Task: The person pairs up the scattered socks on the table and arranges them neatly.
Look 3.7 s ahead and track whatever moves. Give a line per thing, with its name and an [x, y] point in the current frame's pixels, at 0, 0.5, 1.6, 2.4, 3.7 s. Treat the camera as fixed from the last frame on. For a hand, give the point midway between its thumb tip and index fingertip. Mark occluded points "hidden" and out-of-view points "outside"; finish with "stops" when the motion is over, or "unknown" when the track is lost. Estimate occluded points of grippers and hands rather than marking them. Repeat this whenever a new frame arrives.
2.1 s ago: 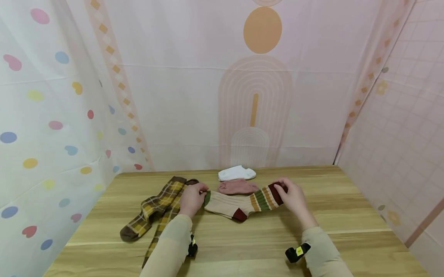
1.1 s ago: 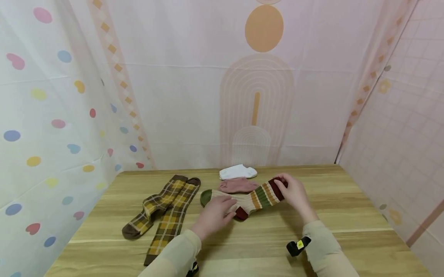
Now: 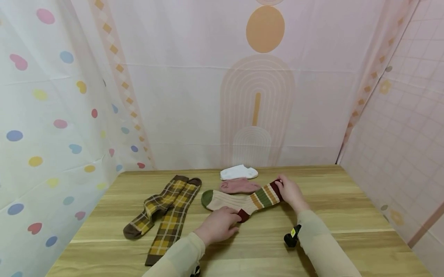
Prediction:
left hand: [229, 224] [228, 225] [228, 225] [225, 209] [190, 200]
right hand: [265, 181] [264, 183] [268, 179] [260, 178] [232, 197]

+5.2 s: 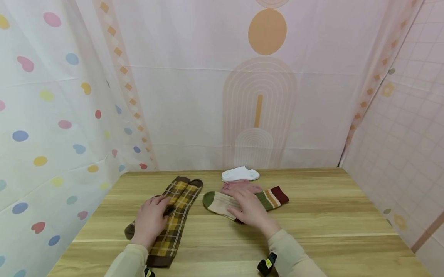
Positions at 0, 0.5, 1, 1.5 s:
brown and yellow plaid sock: [168, 196] [165, 201] [163, 192] [178, 179]
left hand: [159, 205] [154, 206] [151, 188] [167, 169]

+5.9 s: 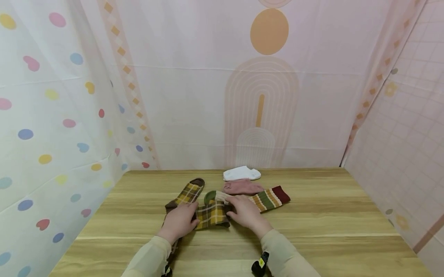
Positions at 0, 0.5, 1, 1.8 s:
left hand: [190, 212] [189, 211] [188, 209] [182, 202]
right hand: [217, 204] [216, 205] [218, 208] [226, 197]

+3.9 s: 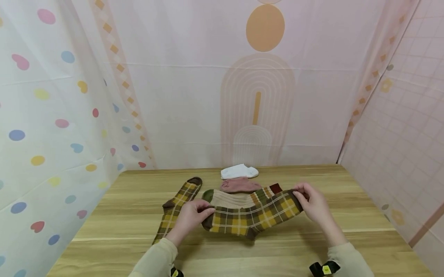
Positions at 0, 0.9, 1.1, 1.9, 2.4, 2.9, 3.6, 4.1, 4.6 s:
brown and yellow plaid sock: [251, 219] [250, 231] stops
left hand: [205, 209] [204, 218] [204, 217] [203, 208] [219, 214] [233, 230] [237, 248] [232, 252] [227, 254]
right hand: [282, 190] [274, 203] [274, 205] [275, 204] [270, 205] [266, 216] [265, 228] stops

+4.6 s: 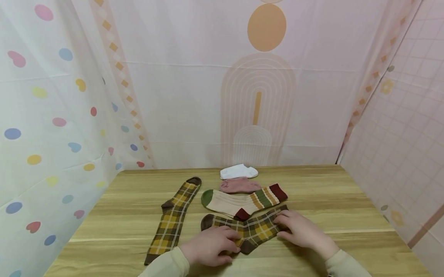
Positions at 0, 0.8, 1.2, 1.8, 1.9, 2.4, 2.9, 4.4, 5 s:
left hand: [226, 255] [225, 253] [225, 249] [212, 233] [208, 230] [191, 219] [180, 212] [168, 234] [169, 222]
right hand: [264, 227] [263, 227] [262, 221] [254, 214] [252, 214] [245, 210] [239, 208] [224, 215] [220, 213]

